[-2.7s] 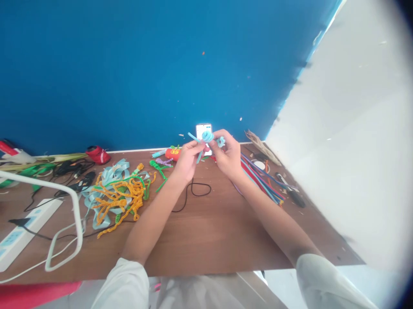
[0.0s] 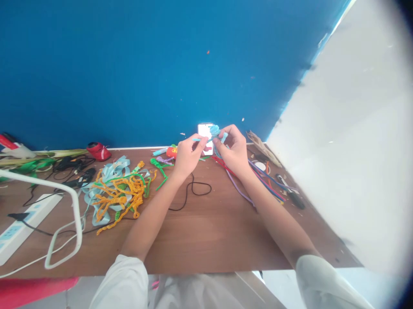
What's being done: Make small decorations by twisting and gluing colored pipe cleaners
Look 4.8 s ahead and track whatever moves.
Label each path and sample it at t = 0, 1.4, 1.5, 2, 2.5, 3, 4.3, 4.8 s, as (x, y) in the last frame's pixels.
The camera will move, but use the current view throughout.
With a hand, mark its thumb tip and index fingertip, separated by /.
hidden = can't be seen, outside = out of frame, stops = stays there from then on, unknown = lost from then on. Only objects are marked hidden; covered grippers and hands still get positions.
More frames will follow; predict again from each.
left hand: (208, 138)/(208, 145) (207, 141)/(207, 142) (208, 141)/(207, 145) (217, 149)/(214, 153) (210, 146)/(208, 145) (215, 147)/(214, 152) (209, 148)/(211, 151) (203, 134)/(193, 130)

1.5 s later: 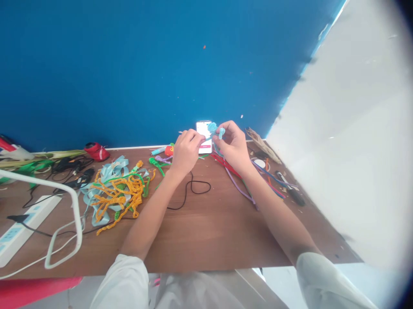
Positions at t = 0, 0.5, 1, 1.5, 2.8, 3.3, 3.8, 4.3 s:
left hand: (205, 139)/(205, 143) (214, 147)/(212, 151) (208, 144)/(205, 143) (212, 146)/(212, 151) (206, 147)/(208, 149) (200, 132)/(190, 128) (206, 147)/(207, 143) (207, 147)/(206, 146)

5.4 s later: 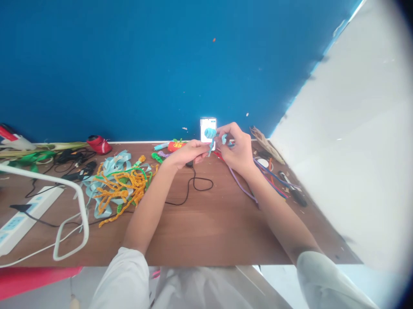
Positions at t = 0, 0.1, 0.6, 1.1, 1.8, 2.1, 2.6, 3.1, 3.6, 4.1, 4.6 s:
light blue pipe cleaner flower: (211, 135) (213, 133) (218, 129) (220, 130) (222, 137) (223, 136) (228, 136) (228, 136) (233, 134) stops
left hand: (215, 147)/(203, 158) (212, 145)/(200, 158) (213, 143)/(212, 139) (209, 139)/(211, 135) (210, 145)/(217, 144) (210, 142)/(216, 140) (212, 139)/(214, 140) (213, 137)/(214, 140) (209, 136)/(201, 130) (211, 132)/(203, 136) (219, 142)/(218, 143)
right hand: (219, 140)/(220, 140) (219, 137)/(222, 138) (220, 133)/(228, 133) (221, 135)/(229, 132) (224, 140)/(224, 135) (223, 138)/(222, 133) (218, 137)/(222, 131) (215, 139)/(220, 133) (223, 133)/(226, 127) stops

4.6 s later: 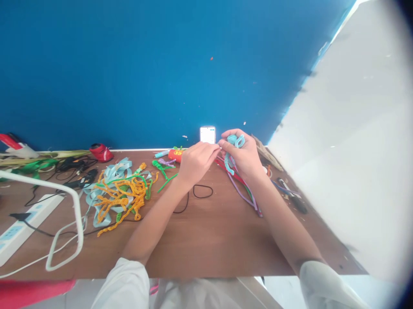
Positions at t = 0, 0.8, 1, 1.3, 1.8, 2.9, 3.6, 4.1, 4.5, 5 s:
light blue pipe cleaner flower: (232, 141) (231, 144) (230, 145) (229, 146) (230, 146) (227, 149) (236, 142) (237, 152) (236, 153) (232, 148)
left hand: (219, 150)/(217, 151) (209, 148)/(218, 145) (209, 149)/(217, 145) (210, 150)/(216, 147) (209, 151)/(216, 149) (217, 146)/(213, 156) (214, 146)/(213, 146) (210, 151)/(222, 147) (216, 155)/(222, 153) (224, 157)/(215, 162)

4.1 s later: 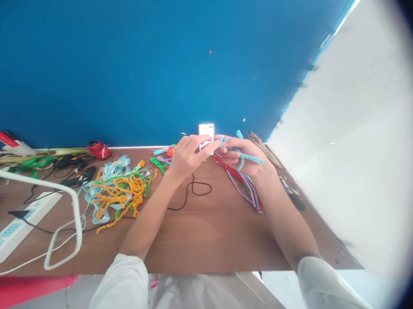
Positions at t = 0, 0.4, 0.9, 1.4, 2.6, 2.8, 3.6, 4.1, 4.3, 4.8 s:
light blue pipe cleaner flower: (235, 148) (234, 149) (230, 144) (219, 156) (230, 142) (220, 152) (232, 140) (228, 145) (227, 148) (236, 137)
left hand: (208, 147)/(220, 143) (214, 151)/(220, 149) (222, 153)/(213, 158) (214, 140)/(203, 155) (212, 139)/(207, 155) (214, 141)/(208, 153) (215, 144)/(214, 144) (210, 136)/(207, 150) (211, 138)/(207, 151) (207, 144)/(212, 139)
right hand: (221, 146)/(218, 141) (220, 150)/(215, 144) (218, 150)/(214, 137) (219, 160)/(203, 145) (217, 147)/(218, 132) (216, 156)/(206, 141) (218, 142)/(220, 130) (216, 144)/(215, 132) (216, 147)/(213, 136) (221, 138)/(225, 127)

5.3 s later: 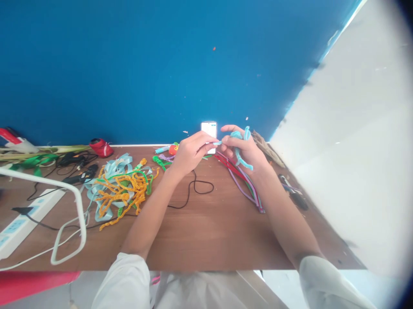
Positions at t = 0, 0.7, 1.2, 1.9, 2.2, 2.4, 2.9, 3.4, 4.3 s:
light blue pipe cleaner flower: (237, 138) (230, 149) (237, 140) (235, 143) (241, 137) stops
left hand: (216, 145)/(218, 145) (212, 142)/(207, 151) (214, 143)/(217, 138) (217, 142)/(213, 151) (217, 146)/(217, 137) (216, 146)/(215, 142) (215, 138)/(214, 146) (216, 141)/(215, 146) (215, 139)/(211, 147)
right hand: (222, 140)/(224, 130) (218, 150)/(214, 130) (222, 142)/(224, 124) (222, 143)/(222, 127) (223, 139)/(228, 123) stops

